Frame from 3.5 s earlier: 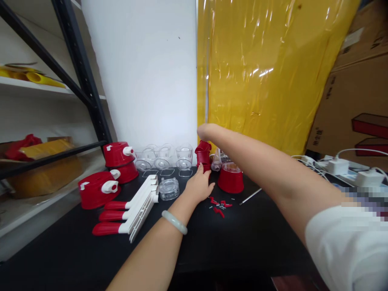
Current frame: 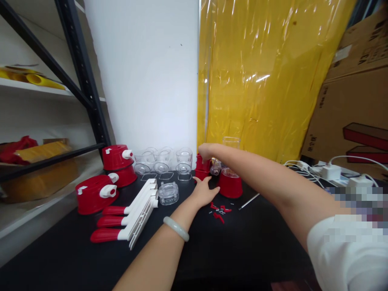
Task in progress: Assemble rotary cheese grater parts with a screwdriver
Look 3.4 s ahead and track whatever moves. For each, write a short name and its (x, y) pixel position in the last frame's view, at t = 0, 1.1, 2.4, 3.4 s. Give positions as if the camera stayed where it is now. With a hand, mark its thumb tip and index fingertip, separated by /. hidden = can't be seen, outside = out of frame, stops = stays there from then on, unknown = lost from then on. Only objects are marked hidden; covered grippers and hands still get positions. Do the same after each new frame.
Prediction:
white crank handle with red grip: (256, 178) (256, 178) (226, 186) (211, 177)
metal grater drum: (216, 164) (216, 164) (232, 146) (230, 157)
clear plastic grater housing: (230, 154) (230, 154) (250, 139) (242, 153)
red grater base with white knob: (231, 184) (231, 184) (252, 172) (232, 183)

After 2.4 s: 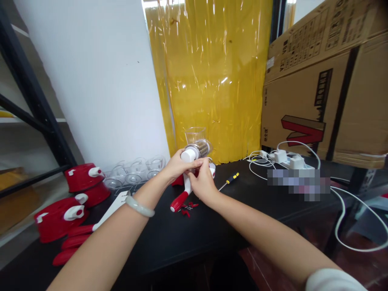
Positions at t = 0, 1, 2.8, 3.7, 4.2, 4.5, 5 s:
white crank handle with red grip: (187, 186) (178, 181) (181, 182) (180, 184) stops
metal grater drum: (199, 149) (201, 159) stops
clear plastic grater housing: (196, 144) (200, 155) stops
red grater base with white knob: (206, 171) (196, 183) (201, 185) stops
left hand: (202, 163)/(195, 154) (192, 166)/(192, 157) (187, 160)/(186, 162) unknown
right hand: (188, 172)/(195, 165) (215, 159)/(220, 158) (205, 162)/(204, 159) stops

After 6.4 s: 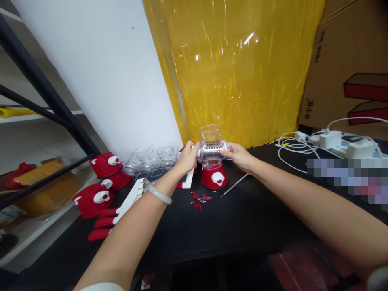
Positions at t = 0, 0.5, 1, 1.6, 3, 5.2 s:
white crank handle with red grip: (189, 177) (187, 175) (187, 174) (168, 172) (178, 203) (180, 174)
metal grater drum: (212, 150) (211, 147) (211, 147) (210, 146) (244, 149) (236, 147)
left hand: (200, 144)/(195, 151) (200, 145)/(195, 151) (197, 145)/(195, 152) (176, 142)/(172, 151) (190, 177)/(185, 180) unknown
right hand: (219, 153)/(217, 150) (218, 152)/(217, 151) (218, 152)/(217, 151) (222, 149)/(220, 146) (236, 142)/(240, 145) (234, 133)/(236, 136)

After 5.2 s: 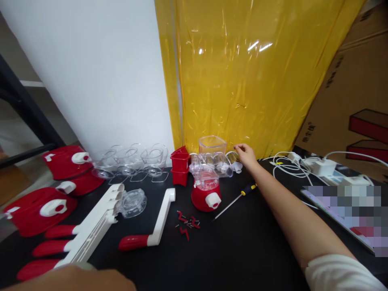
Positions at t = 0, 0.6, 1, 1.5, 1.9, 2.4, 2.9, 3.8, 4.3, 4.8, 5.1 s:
clear plastic grater housing: (210, 161) (210, 161) (210, 161) (210, 161) (207, 164) (207, 160) (207, 160) (218, 152) (225, 148) (186, 170) (160, 164)
right hand: (233, 145)/(234, 148) (235, 131)/(234, 133) (224, 126)/(224, 133) (201, 151)/(203, 133) (200, 153)/(201, 137) (210, 152)/(207, 132) (213, 148)/(205, 137) (228, 124)/(214, 128) (237, 124)/(219, 132) (206, 142)/(193, 147) (195, 184)/(202, 170)

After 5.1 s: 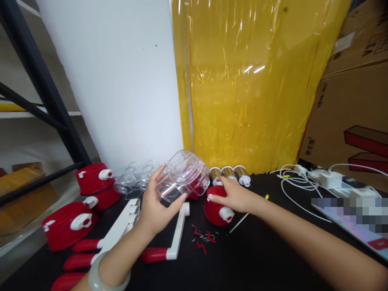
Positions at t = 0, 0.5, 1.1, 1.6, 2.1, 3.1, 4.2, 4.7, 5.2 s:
clear plastic grater housing: (184, 177) (184, 184) (134, 168) (177, 179) (217, 191) hidden (219, 196) stops
red grater base with white knob: (219, 207) (226, 195) (240, 169) (247, 173) (269, 173) (222, 238) hidden (53, 212) (54, 210)
left hand: (183, 193)/(166, 166) (179, 201)/(170, 181) (147, 181)/(115, 170) (179, 197)/(159, 178) (214, 199)/(204, 185) (222, 269)/(204, 196) unknown
right hand: (211, 195)/(215, 182) (219, 195)/(223, 173) (232, 165)/(239, 154) (239, 167)/(245, 153) (262, 174)/(264, 148) (217, 242)/(208, 186) (234, 187)/(234, 181) (238, 189)/(237, 183) (237, 192)/(236, 184)

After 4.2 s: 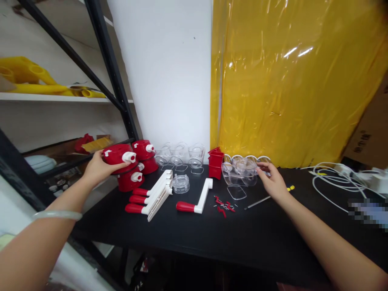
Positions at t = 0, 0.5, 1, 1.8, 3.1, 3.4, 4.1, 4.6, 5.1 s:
white crank handle with red grip: (202, 200) (202, 200) (202, 200) (202, 200) (202, 198) (204, 197) (206, 195) (203, 190) (202, 187)
clear plastic grater housing: (240, 174) (240, 174) (240, 174) (240, 173) (256, 164) (309, 150) (297, 157) (293, 158) (293, 158)
yellow and black screwdriver: (266, 199) (266, 199) (266, 199) (266, 199) (266, 199) (266, 199) (266, 199) (266, 199) (265, 190)
right hand: (256, 168)/(257, 164) (260, 171)/(260, 167) (258, 173)/(258, 167) (260, 172)/(259, 166) (257, 174)/(270, 161) (296, 155)/(330, 151) (286, 159)/(315, 159) (283, 174)/(283, 166) (281, 187)/(273, 184)

